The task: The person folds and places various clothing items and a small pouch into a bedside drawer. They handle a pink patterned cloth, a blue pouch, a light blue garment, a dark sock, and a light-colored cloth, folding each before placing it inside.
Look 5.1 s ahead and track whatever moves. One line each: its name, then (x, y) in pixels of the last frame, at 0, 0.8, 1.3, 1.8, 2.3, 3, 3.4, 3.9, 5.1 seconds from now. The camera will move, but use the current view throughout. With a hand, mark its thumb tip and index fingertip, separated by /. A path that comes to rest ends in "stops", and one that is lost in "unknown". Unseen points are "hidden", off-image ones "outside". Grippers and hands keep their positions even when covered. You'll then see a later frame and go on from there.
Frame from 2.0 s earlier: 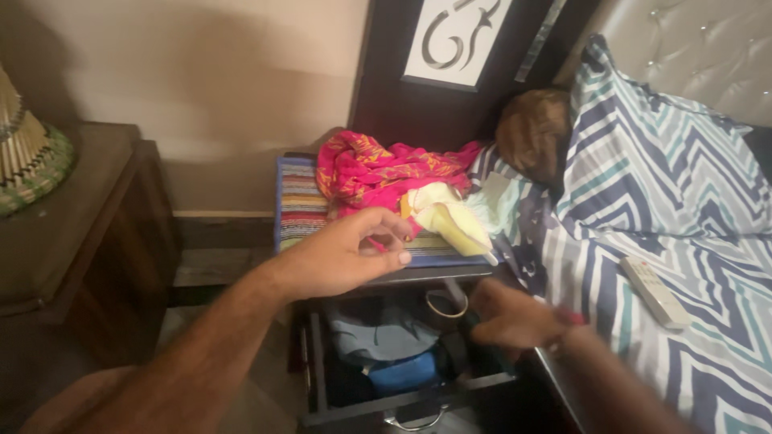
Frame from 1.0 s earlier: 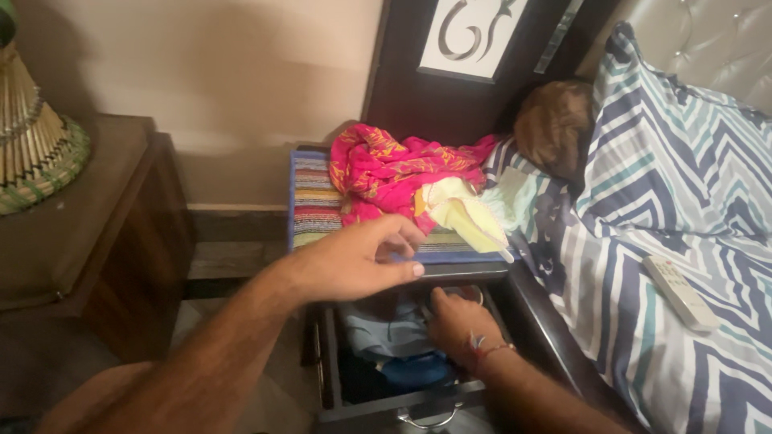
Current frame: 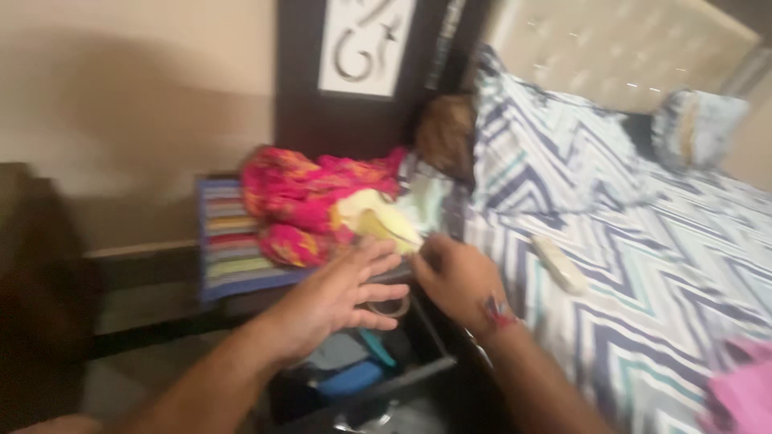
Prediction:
white remote control: (558, 264) (497, 251) (464, 244) (343, 349) (336, 329) (336, 329) (336, 329) hidden hidden
pale green diaper: (425, 199) (425, 199) (425, 199) (425, 199) (425, 199) (435, 196) (426, 154) (321, 351) (260, 371)
left hand: (363, 242)/(389, 243) (344, 249)/(347, 229) (341, 244)/(341, 227) (306, 223)/(307, 206) (304, 220)/(305, 203) (312, 235)/(316, 220) (309, 240)/(312, 228) (303, 247)/(300, 234) (308, 286)/(305, 261)
right hand: (412, 260)/(422, 259) (520, 249)/(546, 221) (463, 256)/(477, 239) (360, 359)/(347, 340) (377, 280)/(382, 272) (439, 216)/(443, 210) (455, 158)/(457, 150) (359, 333)/(351, 322) (325, 356)/(301, 349)

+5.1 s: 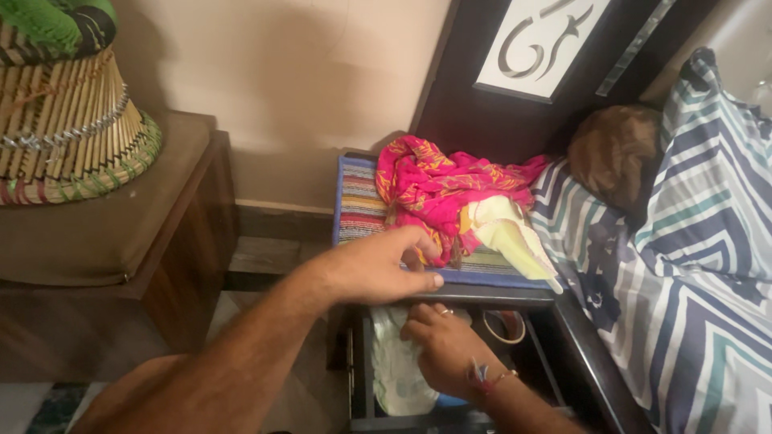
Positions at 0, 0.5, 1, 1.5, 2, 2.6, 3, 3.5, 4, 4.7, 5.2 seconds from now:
white remote control: hidden hidden (466, 342) (470, 263) stops
pale green diaper: (398, 364) (404, 380) stops
pale yellow embroidered cloth: (508, 235) (508, 235) (508, 235) (508, 235) (510, 228) (557, 331) (478, 296) (453, 283) (495, 268) (480, 245) (476, 234)
left hand: (437, 285)/(434, 257) (433, 293)/(431, 261) (428, 307)/(428, 268) (430, 299)/(427, 266) (425, 298)/(422, 263) (511, 296)/(478, 194) (474, 230)/(485, 234) (410, 194)/(444, 210) (422, 215)/(431, 209) (411, 218)/(410, 193) (404, 192)/(400, 191)
right hand: (428, 354)/(406, 340) (456, 351)/(441, 326) (468, 353)/(491, 352) (484, 281)/(477, 253) (554, 249)/(561, 246) (569, 224)/(553, 234) (568, 222)/(505, 252) (520, 232)/(450, 245) (565, 227)/(548, 216) (564, 237)/(558, 208) (580, 237)/(581, 240)

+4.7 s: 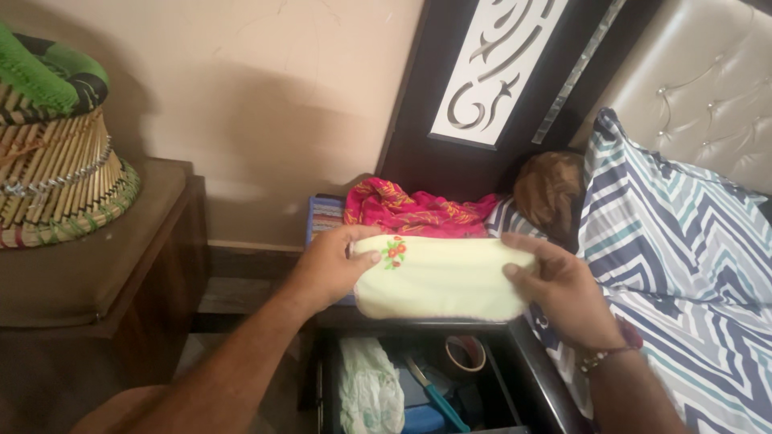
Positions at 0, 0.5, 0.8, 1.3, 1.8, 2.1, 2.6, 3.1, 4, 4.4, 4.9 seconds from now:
pale yellow embroidered cloth: (442, 278) (435, 269) (451, 284) (451, 320) (413, 338) (418, 346) (433, 350) (423, 375) (398, 369) (412, 369) (416, 365)
teal-handled tool: (437, 398) (437, 398) (437, 398) (437, 398) (437, 398) (437, 398) (437, 398) (437, 398) (448, 409) (452, 414) hidden
left hand: (378, 256)/(376, 234) (370, 233)/(368, 232) (369, 227)/(376, 233) (418, 280)/(405, 270) (425, 287)/(415, 278) (422, 290)/(427, 270) (417, 329)/(403, 301) (414, 406)/(409, 388) (396, 395)/(392, 356) (406, 406)/(391, 358) (406, 383)/(398, 356)
right hand: (509, 268)/(504, 243) (522, 267)/(524, 270) (532, 251)/(524, 255) (481, 281)/(487, 271) (426, 300)/(427, 287) (431, 314)/(427, 299) (459, 326)/(448, 318) (439, 362)/(438, 359) (413, 395)/(408, 358) (448, 391)/(449, 388) (462, 407)/(457, 396)

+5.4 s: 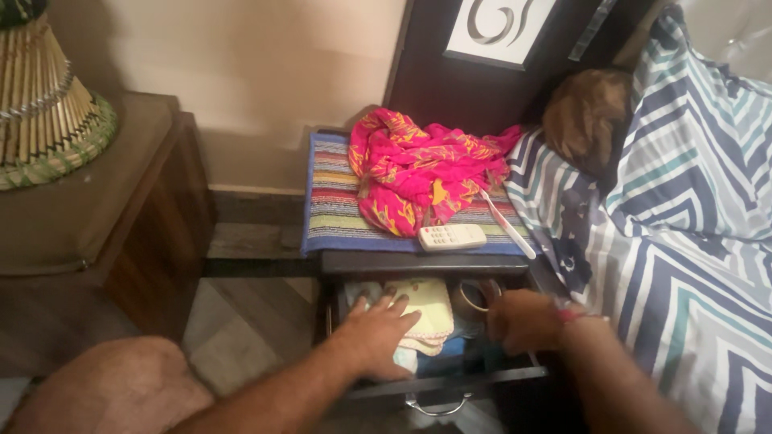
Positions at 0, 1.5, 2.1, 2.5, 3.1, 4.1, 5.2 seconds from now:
white remote control: (452, 236) (452, 236) (452, 236) (452, 236) (452, 236) (453, 249) (427, 316)
pink and white toothbrush: (508, 224) (506, 208) (538, 242) (477, 342) (428, 371) (434, 380) hidden
left hand: (403, 381)/(416, 311) (427, 312)/(438, 270) (428, 276)/(435, 210) (413, 302)/(425, 254) (404, 299)/(414, 254) (394, 294)/(411, 242) (380, 285)/(388, 241)
right hand: (518, 341)/(507, 343) (509, 257)/(510, 246) (567, 267)/(559, 261) (514, 330)/(506, 330) (474, 360)/(472, 356) (461, 280)/(469, 267) (445, 412)/(433, 358)

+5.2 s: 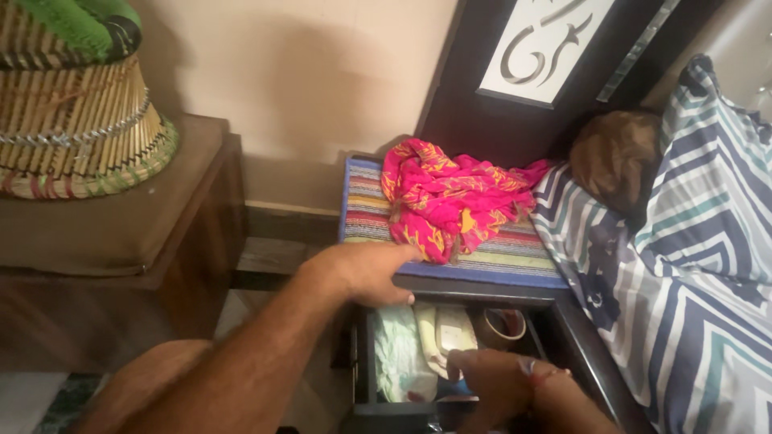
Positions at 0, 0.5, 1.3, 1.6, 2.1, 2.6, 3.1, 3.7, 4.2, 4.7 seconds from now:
dark blue garment: hidden hidden hidden hidden hidden (393, 429) (393, 429) (393, 429) (390, 422) (500, 327)
black upper drawer with metal handle: (456, 359) (441, 340) (441, 309) stops
black lower drawer with metal handle: hidden hidden (407, 346) (407, 346) (408, 345) (412, 370) (423, 395) stops
left hand: (408, 302)/(417, 262) (398, 292)/(409, 243) (396, 316)/(405, 271) (393, 322)/(401, 285) (389, 320)/(392, 284) (391, 324)/(399, 283) (386, 338)/(400, 295) (389, 335)/(401, 295) (392, 327)/(404, 290) (405, 315)/(430, 265)
right hand: (465, 433)/(453, 379) (468, 359)/(473, 314) (466, 315)/(480, 313) (433, 371)/(435, 362) (435, 390)/(419, 360) (432, 423)/(425, 388) (437, 430)/(444, 404) (405, 427)/outside outside/(418, 432) (549, 296)/(553, 302)

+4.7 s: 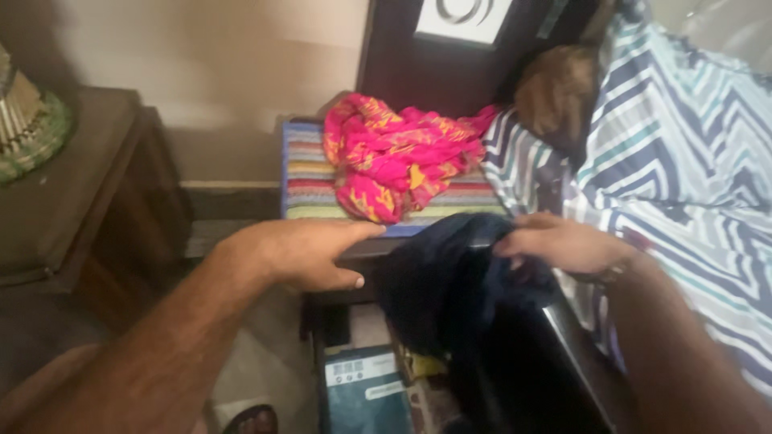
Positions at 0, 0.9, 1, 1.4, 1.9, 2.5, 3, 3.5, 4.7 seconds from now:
dark blue garment: (456, 283) (647, 209) stops
yellow pouch: (425, 364) (425, 364) (425, 364) (425, 364) (412, 339) (416, 326) (440, 334) (459, 241) (738, 246)
left hand: (357, 286)/(380, 230) (386, 288)/(409, 206) (387, 286)/(400, 201) (388, 294)/(404, 235) (373, 302)/(391, 253) (360, 315)/(380, 271) (360, 303)/(376, 259) (368, 298)/(399, 220) (428, 323)/(458, 237)
right hand: (505, 245)/(510, 252) (636, 195)/(739, 162) (566, 197)/(615, 148) (400, 247)/(411, 234) (408, 364)/(418, 347) (406, 351)/(425, 344) (449, 336)/(448, 331) (508, 263)/(506, 251) (719, 262)/(765, 254)

